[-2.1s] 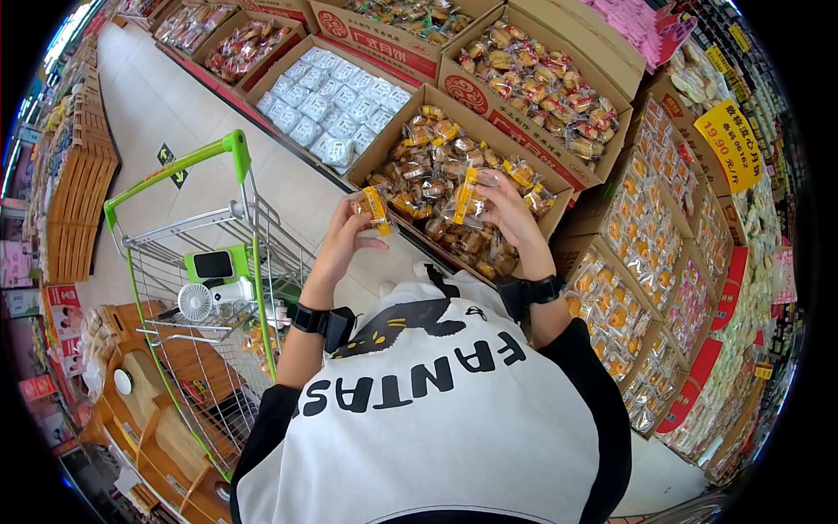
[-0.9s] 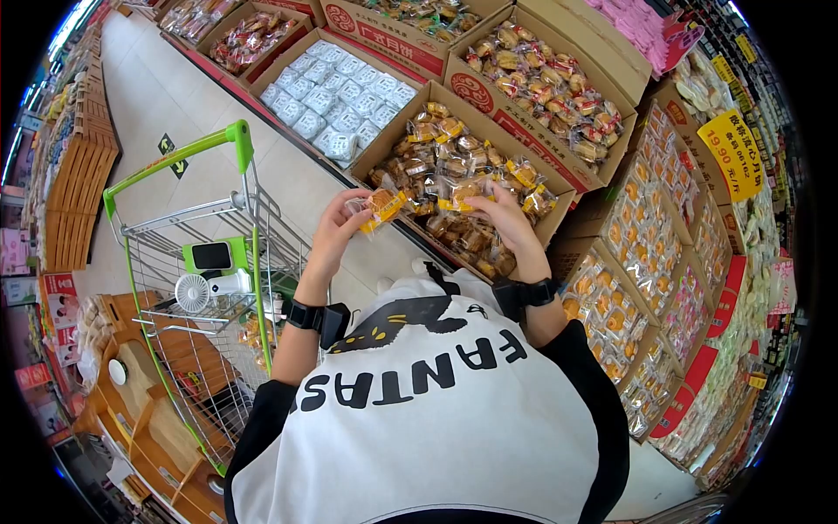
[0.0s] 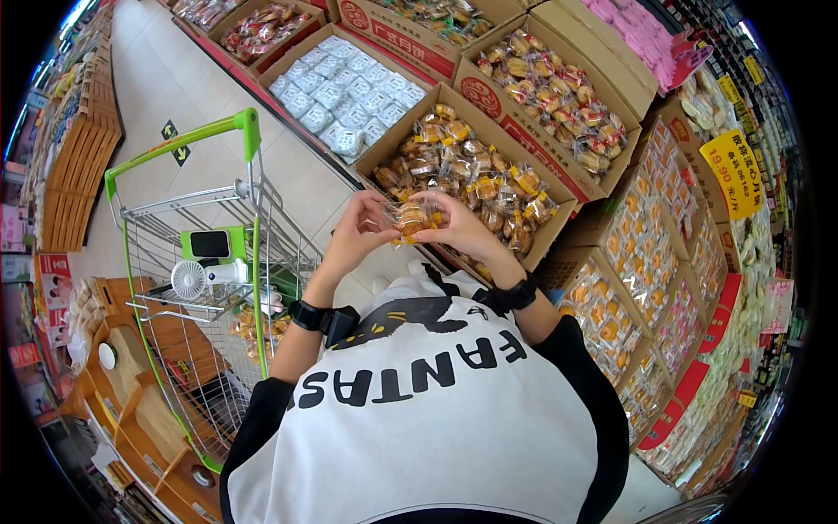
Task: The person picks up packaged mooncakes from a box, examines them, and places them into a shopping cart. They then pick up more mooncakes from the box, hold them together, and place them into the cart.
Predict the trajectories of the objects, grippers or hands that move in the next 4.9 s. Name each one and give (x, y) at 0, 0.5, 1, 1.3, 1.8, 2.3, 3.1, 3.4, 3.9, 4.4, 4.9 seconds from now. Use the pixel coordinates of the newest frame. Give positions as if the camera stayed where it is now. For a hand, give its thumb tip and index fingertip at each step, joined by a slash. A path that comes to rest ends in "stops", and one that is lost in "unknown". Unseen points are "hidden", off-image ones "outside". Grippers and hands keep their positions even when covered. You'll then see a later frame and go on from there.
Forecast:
yellow-label wrapped mooncake: (403, 220) (383, 222) (297, 262) (263, 312) (264, 362) (217, 369) hidden hidden hidden hidden hidden
yellow-label wrapped mooncake: (415, 217) (391, 238) (306, 275) (267, 317) (263, 360) (212, 367) hidden hidden hidden hidden hidden
left hand: (394, 233)/(387, 201) (384, 260)/(375, 202) (306, 294)/(287, 252) (272, 333)/(253, 306) (259, 375)/(251, 369) (220, 397)/(218, 390) (275, 307)/(282, 299) (300, 286)/(310, 282) (331, 250)/(341, 249) (379, 217)/(390, 220) (418, 210)/(427, 213)
right hand: (417, 237)/(412, 196) (399, 256)/(389, 206) (316, 288)/(296, 248) (274, 328)/(254, 296) (267, 363)/(247, 334) (234, 361)/(216, 334) (309, 293)/(300, 285) (341, 272)/(333, 264) (403, 249)/(397, 239) (497, 222)/(496, 215) (504, 233)/(504, 232)

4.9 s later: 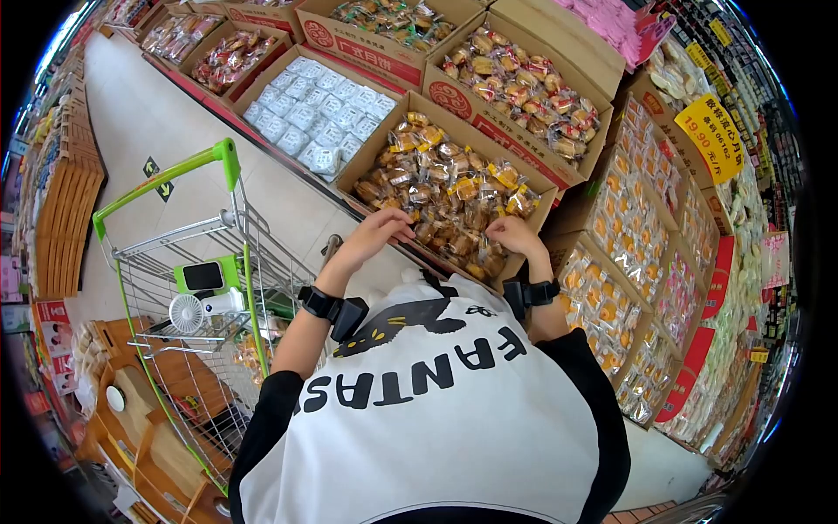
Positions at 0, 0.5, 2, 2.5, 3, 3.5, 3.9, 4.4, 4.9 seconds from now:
yellow-label wrapped mooncake: hidden (486, 254) (446, 220) (416, 249) (401, 236) (375, 229) (379, 225) (369, 226) (358, 227)
yellow-label wrapped mooncake: hidden hidden hidden hidden hidden hidden hidden (478, 216) (441, 195)
left hand: (400, 219)/(410, 221) (395, 271)/(397, 273) (414, 241)/(425, 231) (401, 244)/(406, 217) (389, 244)/(373, 235) (366, 222)/(367, 212) (361, 221)/(355, 227) (350, 222)/(347, 228) (335, 223)/(332, 233)
right hand: (489, 230)/(490, 229) (492, 250)/(485, 241) (471, 225)/(468, 221) (447, 240)/(441, 239) (463, 236)/(462, 221) (470, 267)/(476, 264) (478, 269)/(476, 263) (484, 229)/(474, 209) (461, 197)/(452, 174)

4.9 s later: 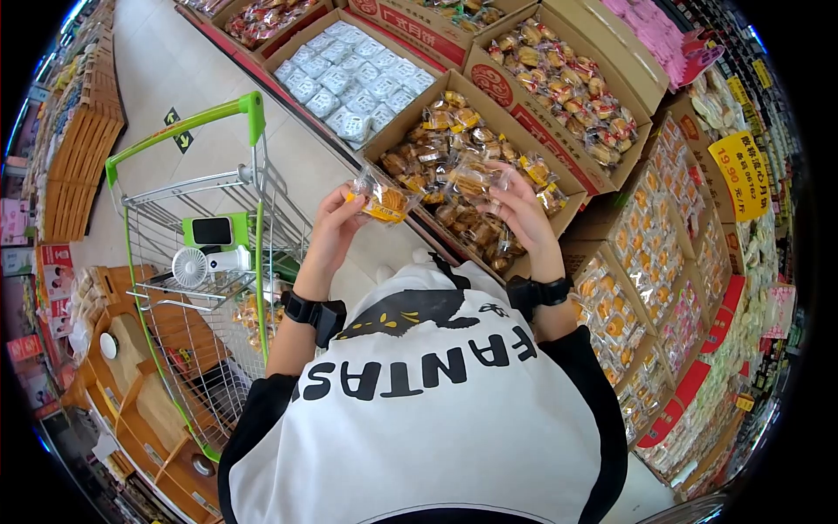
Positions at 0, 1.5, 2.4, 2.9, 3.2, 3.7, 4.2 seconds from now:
yellow-label wrapped mooncake: (384, 199) (384, 205) (388, 212) (408, 216) (401, 221) (401, 224) (344, 247)
yellow-label wrapped mooncake: (474, 179) (485, 183) (459, 214) (424, 221) (409, 229) (408, 229) (352, 251)
left hand: (360, 191)/(355, 202) (360, 197)/(356, 205) (366, 199)/(358, 205) (388, 203)/(376, 202) (387, 201)/(372, 200) (385, 209)/(373, 207) (324, 241)/(327, 221)
right hand: (494, 185)/(488, 160) (507, 188)/(495, 154) (472, 187)/(450, 189) (442, 189)/(417, 198) (421, 198)/(394, 205) (405, 224)/(400, 200) (353, 235)/(349, 218)

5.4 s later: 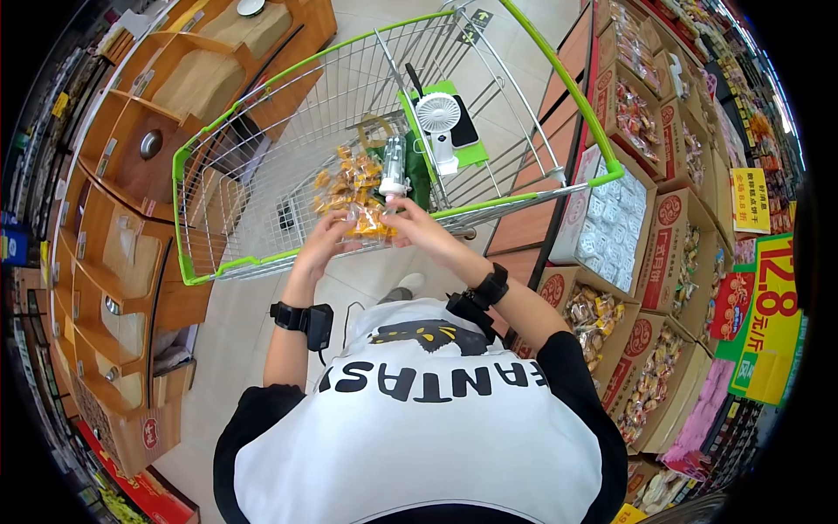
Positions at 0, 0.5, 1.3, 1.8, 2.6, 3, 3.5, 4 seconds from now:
yellow-label wrapped mooncake: hidden hidden hidden hidden hidden hidden (548, 397) (582, 381)
left hand: (352, 216)/(352, 210) (329, 191)/(335, 187) (490, 274)/(503, 273) (538, 313)/(544, 317) (578, 344)/(574, 347) (574, 351)/(570, 355) (575, 348)/(571, 353) (584, 363)/(589, 362)
right hand: (382, 213)/(387, 203) (412, 207)/(404, 186) (531, 303)/(526, 291) (557, 356)/(558, 345) (575, 401)/(571, 400) (545, 399)/(545, 398) (540, 407)/(547, 402) (584, 394)/(597, 380)

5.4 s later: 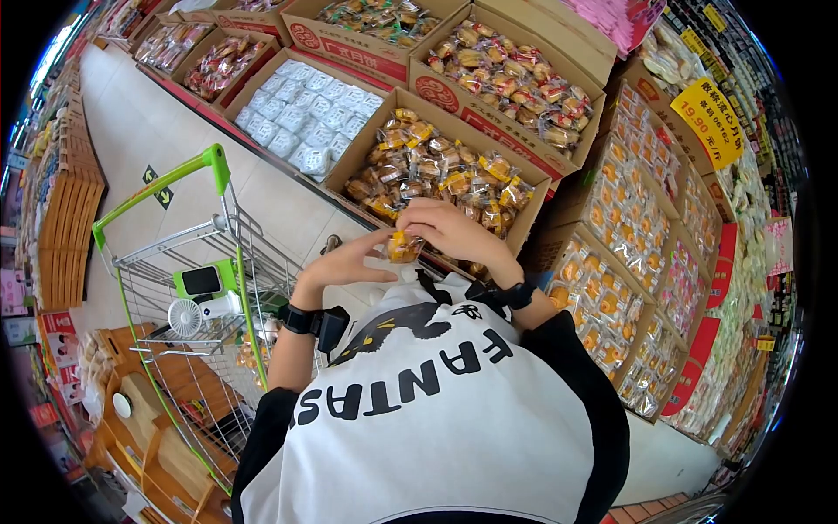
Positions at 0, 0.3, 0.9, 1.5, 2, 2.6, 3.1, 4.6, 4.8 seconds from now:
yellow-label wrapped mooncake: (403, 245) (398, 240) (373, 217) (375, 221) (374, 224) (370, 225) (370, 217) (324, 246) (281, 274)
yellow-label wrapped mooncake: hidden hidden hidden hidden (475, 200) (457, 184) (429, 199) (335, 237) (287, 264)
left hand: (395, 263)/(400, 235) (404, 255)/(407, 237) (375, 212)/(375, 198) (377, 215)/(377, 202) (377, 219)/(378, 209) (348, 204)/(367, 197) (345, 203)/(363, 198) (319, 263)/(311, 229) (283, 295)/(271, 265)
right hand: (411, 227)/(407, 224) (408, 226)/(405, 220) (482, 194)/(479, 190) (456, 216)/(461, 203) (473, 194)/(482, 182) (461, 189)/(469, 170) (439, 203)/(437, 179) (334, 257)/(322, 211) (291, 285)/(275, 245)

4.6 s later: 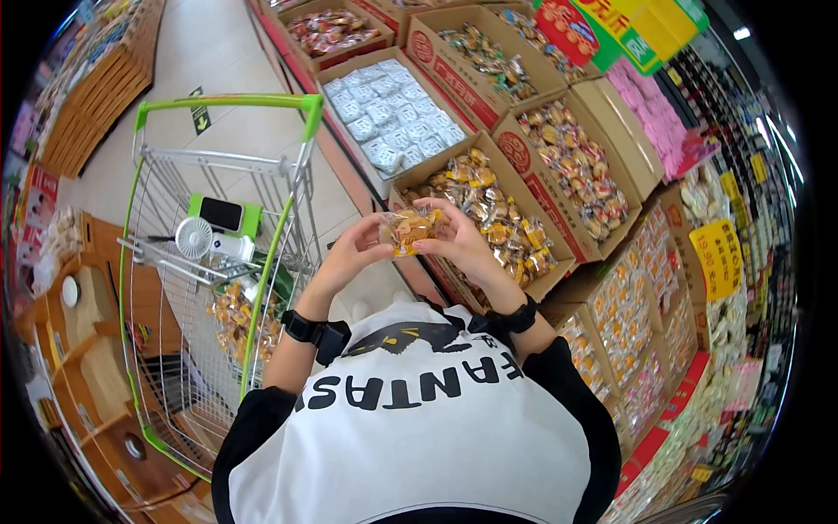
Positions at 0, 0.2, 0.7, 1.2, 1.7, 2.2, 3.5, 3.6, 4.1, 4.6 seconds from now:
yellow-label wrapped mooncake: (403, 232) (349, 238) (255, 317) (241, 349) hidden hidden hidden hidden hidden hidden
yellow-label wrapped mooncake: (418, 228) (360, 232) (260, 309) (241, 341) hidden hidden hidden hidden hidden hidden
left hand: (391, 244)/(392, 213) (341, 258)/(337, 227) (250, 330)/(246, 315) (230, 364)/(235, 360) (208, 359)/(210, 347) (260, 296)/(269, 290) (434, 245)/(443, 249) (438, 242)/(447, 246) stops
right hand: (416, 243)/(415, 201) (361, 252)/(355, 210) (263, 316)/(256, 287) (249, 348)/(236, 319) (248, 333)/(237, 326) (303, 299)/(295, 294) (511, 275)/(508, 269) (518, 271)/(514, 266) (491, 262)/(488, 259) (473, 275)/(470, 270)

